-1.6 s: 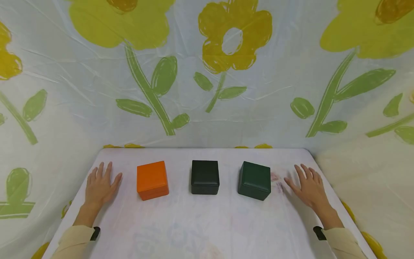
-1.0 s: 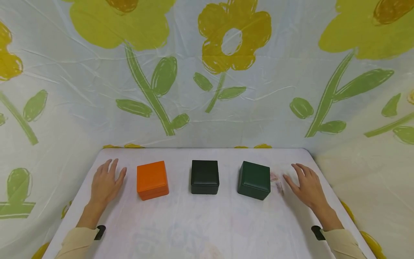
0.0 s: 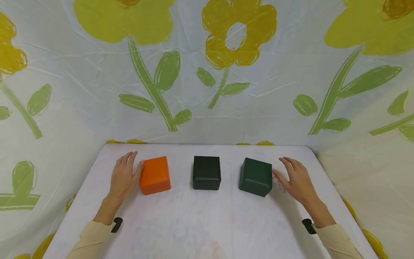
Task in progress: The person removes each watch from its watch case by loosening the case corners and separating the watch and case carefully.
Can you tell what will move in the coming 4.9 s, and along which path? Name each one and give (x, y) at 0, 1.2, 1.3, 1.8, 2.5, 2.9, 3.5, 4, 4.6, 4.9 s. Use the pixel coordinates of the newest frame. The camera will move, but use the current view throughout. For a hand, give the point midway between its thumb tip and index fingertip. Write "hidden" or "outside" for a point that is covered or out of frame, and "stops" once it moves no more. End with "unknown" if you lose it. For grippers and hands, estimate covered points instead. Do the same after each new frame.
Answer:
left hand: (146, 158) (168, 156) (170, 156) (177, 157) (189, 159) (194, 160) (202, 165) (206, 172) (206, 176) (205, 176)
right hand: (284, 167) (265, 164) (263, 164) (256, 164) (246, 164) (239, 165) (229, 167) (223, 168) (219, 172) (217, 172)

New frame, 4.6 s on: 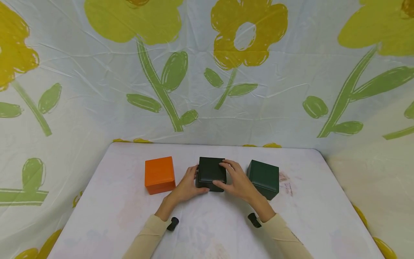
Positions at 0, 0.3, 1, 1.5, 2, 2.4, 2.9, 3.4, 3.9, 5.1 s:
right hand: (224, 173) (223, 174) (224, 175) (224, 179) (224, 178) (224, 176) (224, 174) (224, 170) (224, 165) (228, 153)

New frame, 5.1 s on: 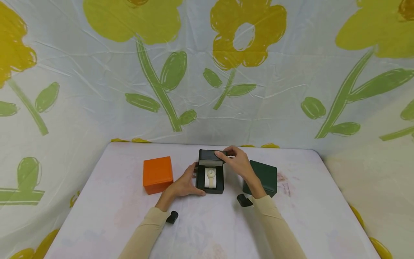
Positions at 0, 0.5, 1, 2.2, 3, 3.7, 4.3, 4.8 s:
right hand: (227, 154) (228, 149) (229, 148) (231, 159) (225, 171) (221, 175) stops

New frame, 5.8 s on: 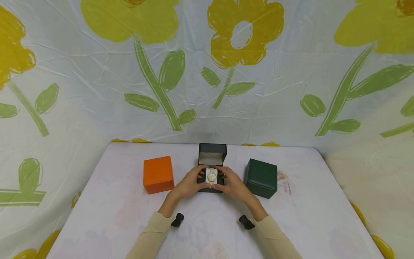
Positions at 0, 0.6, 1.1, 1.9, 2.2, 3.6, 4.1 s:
cream strap wristwatch: (212, 178) (212, 179) (212, 181) (213, 177) (214, 179) (216, 186) (217, 188)
white watch cushion: (210, 178) (211, 177) (210, 177) (211, 176) (213, 177) (214, 186) (214, 187)
left hand: (216, 176) (216, 177) (217, 177) (216, 174) (217, 175) (218, 183) (219, 185)
right hand: (220, 177) (222, 177) (221, 177) (223, 173) (225, 175) (227, 183) (224, 187)

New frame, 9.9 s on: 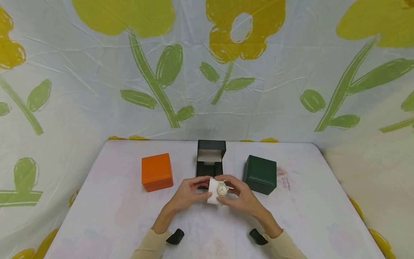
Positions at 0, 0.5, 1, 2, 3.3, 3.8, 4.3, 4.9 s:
cream strap wristwatch: (222, 191) (223, 190) (223, 190) (223, 188) (228, 191) (229, 199) (226, 203) (228, 203)
white watch cushion: (214, 191) (214, 190) (215, 191) (214, 189) (211, 182) (209, 180) stops
left hand: (218, 187) (219, 186) (218, 186) (217, 185) (213, 179) stops
right hand: (224, 189) (224, 189) (224, 189) (224, 187) (230, 186) (231, 195) stops

